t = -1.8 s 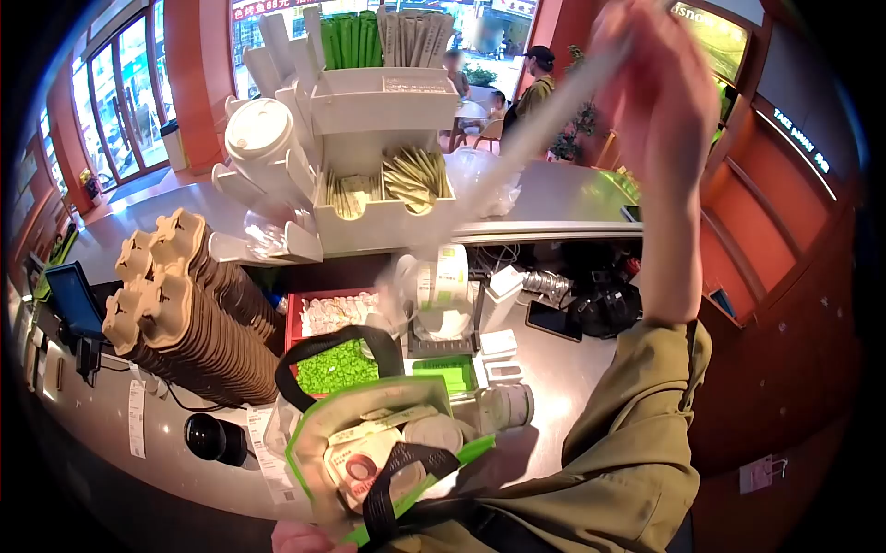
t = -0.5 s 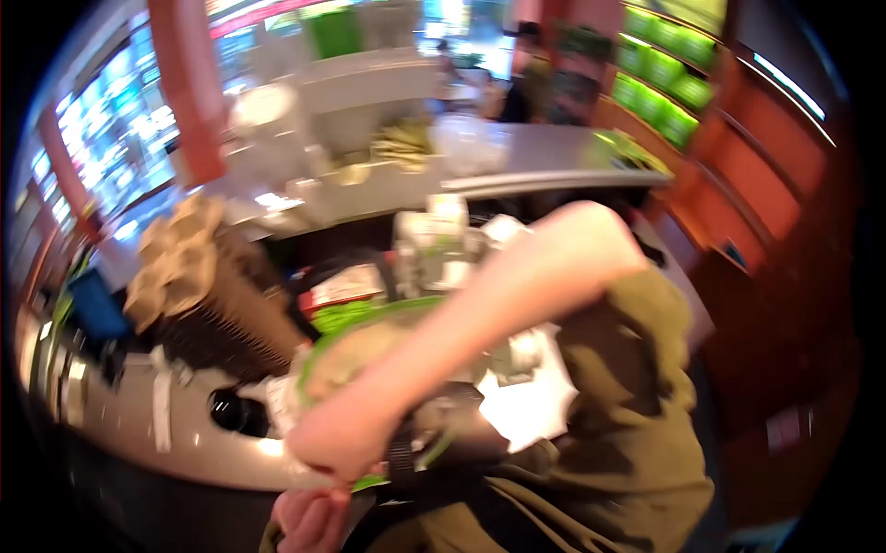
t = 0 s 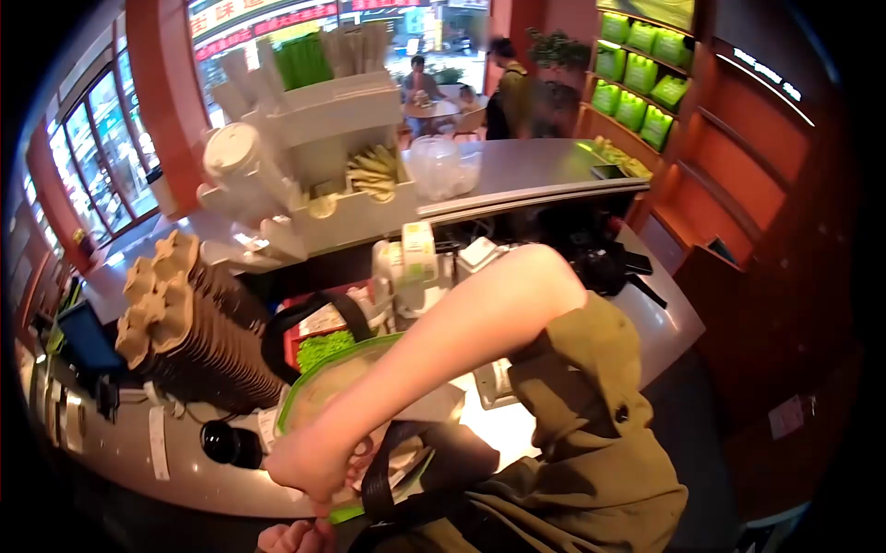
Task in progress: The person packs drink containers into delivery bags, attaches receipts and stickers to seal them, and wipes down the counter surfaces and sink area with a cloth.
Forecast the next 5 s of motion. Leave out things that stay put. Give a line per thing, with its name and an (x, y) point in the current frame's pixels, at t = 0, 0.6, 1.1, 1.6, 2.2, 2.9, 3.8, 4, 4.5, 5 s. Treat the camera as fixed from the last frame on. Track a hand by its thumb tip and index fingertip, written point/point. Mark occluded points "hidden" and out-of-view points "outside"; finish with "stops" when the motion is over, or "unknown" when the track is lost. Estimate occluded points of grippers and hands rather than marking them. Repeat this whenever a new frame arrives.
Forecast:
green delivery bag with black handles: (367, 422) (378, 422) (368, 404) (364, 401) (365, 398) (369, 409) (342, 386) (344, 394) (371, 409) (367, 409)
left hand: (322, 525)/(322, 527) (356, 490)/(333, 469) (333, 465)/(327, 453) (314, 454)/(316, 447) (312, 455)/(317, 440) (312, 462)/(318, 455) (291, 419)/(303, 402) (314, 444)/(325, 416) (353, 355)/(382, 370) (376, 395)/(383, 393)
right hand: (336, 520)/(333, 490) (457, 426)/(450, 395) (442, 387)/(435, 378) (444, 384)/(447, 381) (437, 379)/(463, 373) (442, 393)/(456, 393) (417, 372)/(426, 372) (407, 383)/(394, 376) (411, 349)/(376, 342) (391, 367)/(378, 370)

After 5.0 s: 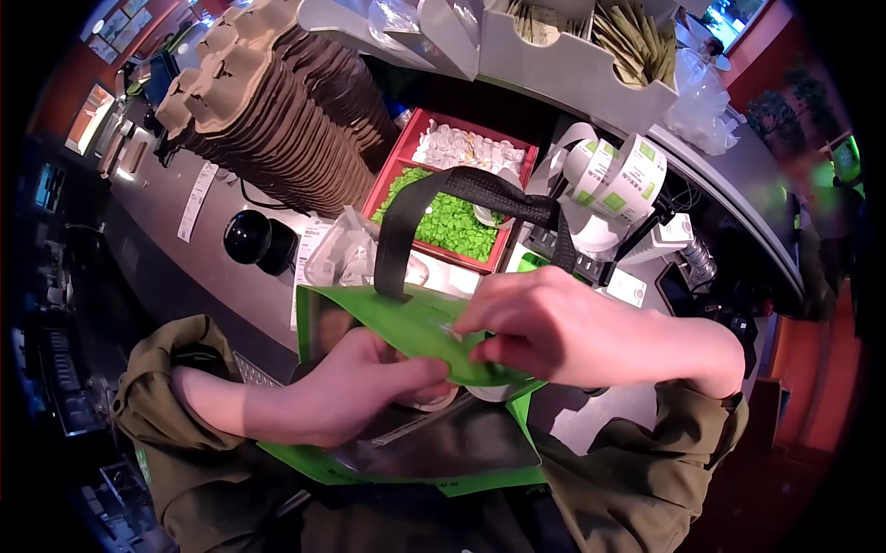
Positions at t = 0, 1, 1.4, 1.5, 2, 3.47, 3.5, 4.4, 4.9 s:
green delivery bag with black handles: (415, 380) (418, 382) (419, 384) (418, 383) (421, 385) (468, 347) (466, 349) (415, 347) (420, 332)
left hand: (443, 366)/(454, 362) (438, 368)/(448, 359) (437, 368)/(444, 358) (440, 366)/(444, 357) (438, 363)/(451, 352) (407, 287)/(433, 266) (395, 270)/(423, 246) (143, 225)/(142, 203) (153, 229)/(146, 210)
right hand: (493, 350)/(472, 337) (481, 329)/(482, 320) (479, 306)/(479, 289) (469, 325)/(467, 306) (480, 352)/(486, 335) (434, 314)/(443, 288) (434, 313)/(444, 286) (487, 305)/(490, 284) (494, 281)/(502, 240)

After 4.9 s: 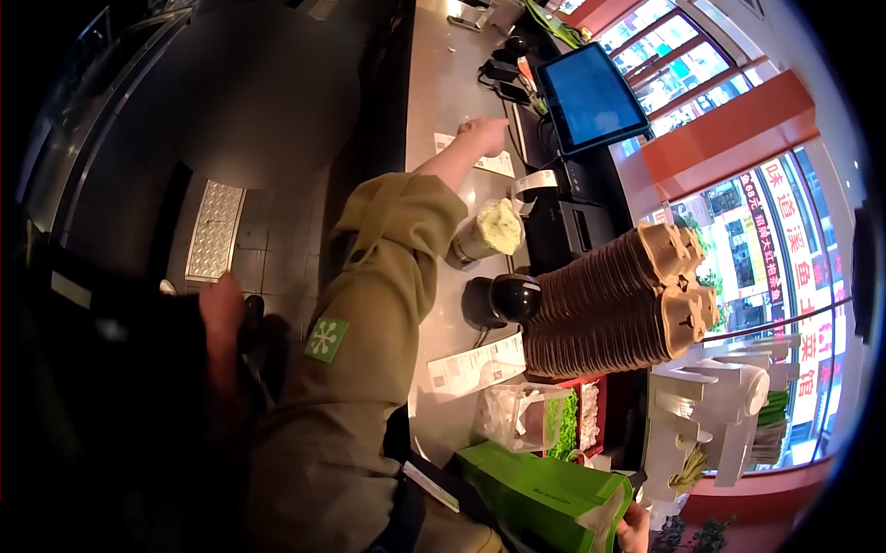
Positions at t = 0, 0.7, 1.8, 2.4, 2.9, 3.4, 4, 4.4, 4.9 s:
green delivery bag with black handles: (547, 498) (540, 501) (554, 525) (564, 513) (569, 507) (567, 518) (591, 524) (591, 524) (596, 537)
left hand: (492, 141)/(506, 122) (538, 155)/(539, 145) (600, 522)/(601, 518) (601, 523)/(601, 519) (600, 525)/(602, 519) (601, 527)/(609, 524) (665, 408)/(676, 408) (622, 389)/(629, 387) (634, 487)/(648, 488)
right hand: (612, 515)/(614, 500) (611, 515)/(611, 511) (595, 525)/(599, 515) (616, 523)/(616, 523) (628, 520)/(627, 522) (624, 524)/(623, 527) (672, 518)/(673, 520) (637, 460)/(638, 458) (666, 526)/(662, 520)

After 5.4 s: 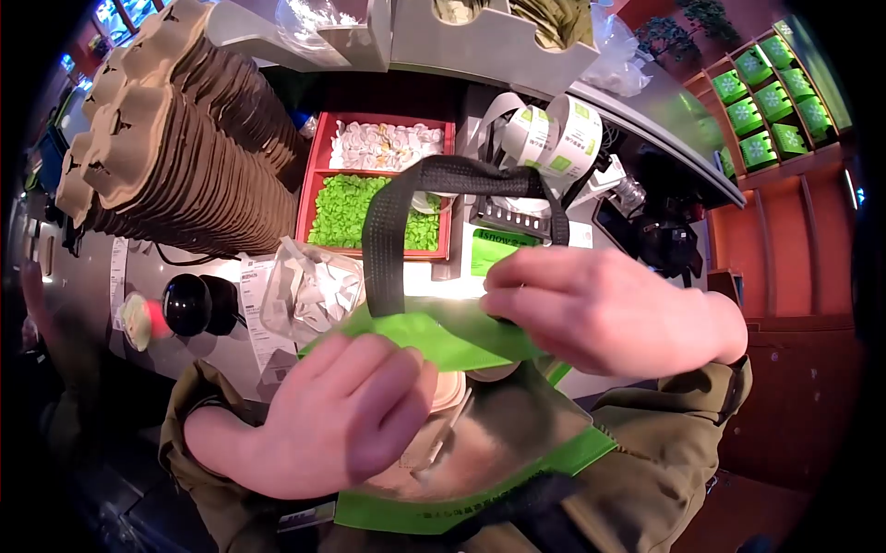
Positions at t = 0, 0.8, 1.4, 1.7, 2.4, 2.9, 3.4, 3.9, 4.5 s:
green delivery bag with black handles: (464, 401) (468, 408) (487, 401) (472, 400) (450, 388) (456, 362) (449, 369) (450, 361) (443, 362)
left hand: (392, 412)/(428, 371) (395, 306)/(415, 282) (382, 377)/(392, 355) (365, 395)/(379, 376) (345, 495)/(320, 422) (419, 418)/(397, 390) (374, 427)/(360, 398) (317, 452)/(310, 413) (360, 405)/(371, 383)
right hand: (545, 332)/(520, 305) (493, 354)/(491, 339) (438, 326)/(445, 318) (479, 352)/(477, 348) (643, 344)/(654, 310) (601, 401)/(628, 335) (552, 401)/(567, 374) (581, 372)/(580, 373) (571, 360)/(593, 357)

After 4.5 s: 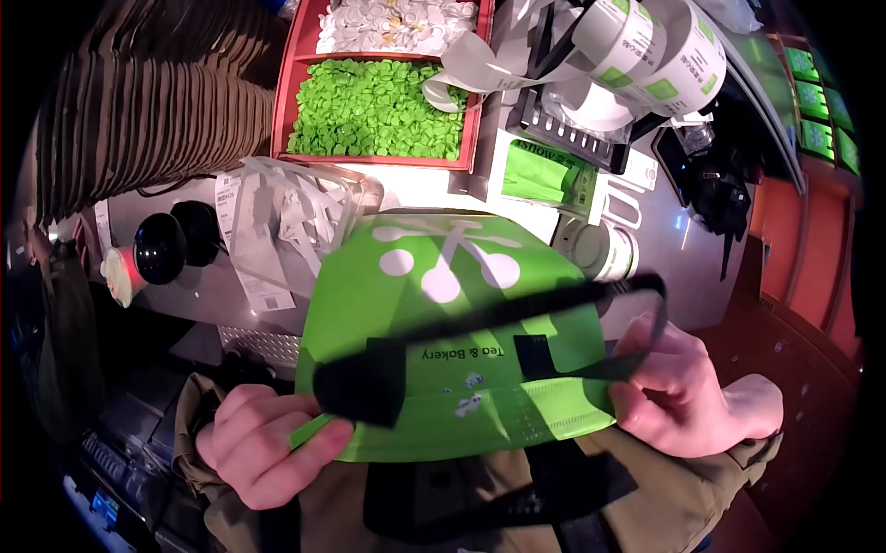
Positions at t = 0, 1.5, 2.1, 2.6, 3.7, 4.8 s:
green delivery bag with black handles: (450, 339) (410, 306) (471, 333) stops
long printed receipt: (249, 246) (249, 246) (249, 246) hidden hidden (247, 278)
white and green seal sticker: hidden hidden hidden hidden (595, 170) (745, 397)
sticker roll with trailing backing strip: (612, 39) (612, 39) (612, 39) (593, 32) (626, 54) (601, 30)
left hand: (334, 431)/(343, 422) (438, 471)/(427, 448) (415, 467)/(369, 470) (487, 97)/(502, 56) (577, 180)/(583, 146) (229, 201)/(215, 186)
right hand: (613, 394)/(640, 395) (508, 471)/(543, 419) (574, 436)/(592, 435) (647, 203)/(634, 198) (607, 175)/(613, 166) (736, 466)/(775, 419)

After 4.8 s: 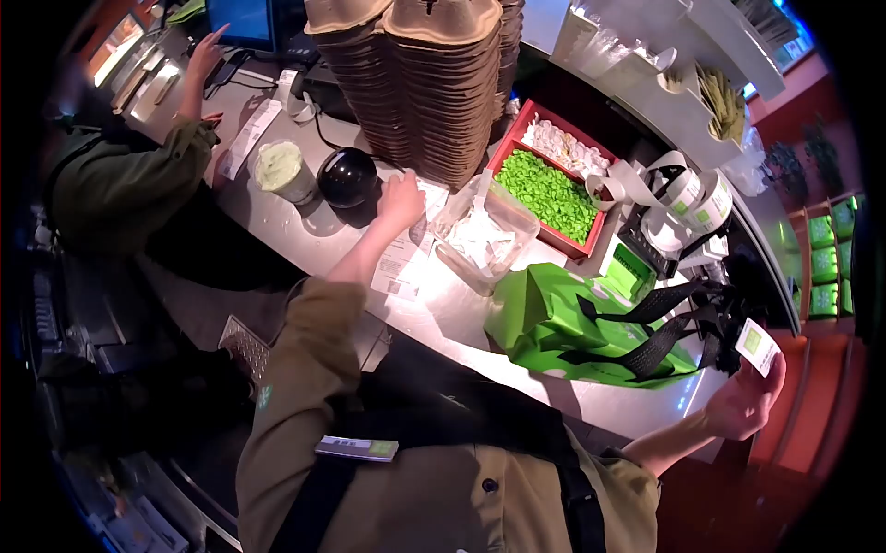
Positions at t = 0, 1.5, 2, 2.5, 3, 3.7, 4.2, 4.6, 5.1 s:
green delivery bag with black handles: (581, 329) (581, 329) (603, 355) (621, 382) (632, 372) (635, 368) (636, 365) (629, 376) (791, 358)
long printed receipt: (407, 249) (507, 282) (489, 425) (572, 414) (602, 418) (612, 419) (609, 413) (601, 384) (780, 321)
white and green seal sticker: (756, 346) hidden hidden (617, 432) (646, 407) (665, 407) (663, 404) (746, 379) (829, 336)
left hand: (419, 193)/(411, 176) (496, 269)/(499, 273) (479, 406)/(491, 414) (596, 413)/(606, 407) (619, 405)/(621, 399) (658, 404)/(638, 398) (654, 388)/(629, 376) (628, 442)/(645, 426) (626, 372)/(639, 352)
right hand: (768, 398)/(779, 355) (737, 476)/(744, 450) (757, 394)/(752, 342) (760, 416)/(769, 393) (783, 369)/(760, 338) (720, 402)/(736, 360) (673, 404)/(698, 400) (670, 412)/(682, 425) unknown

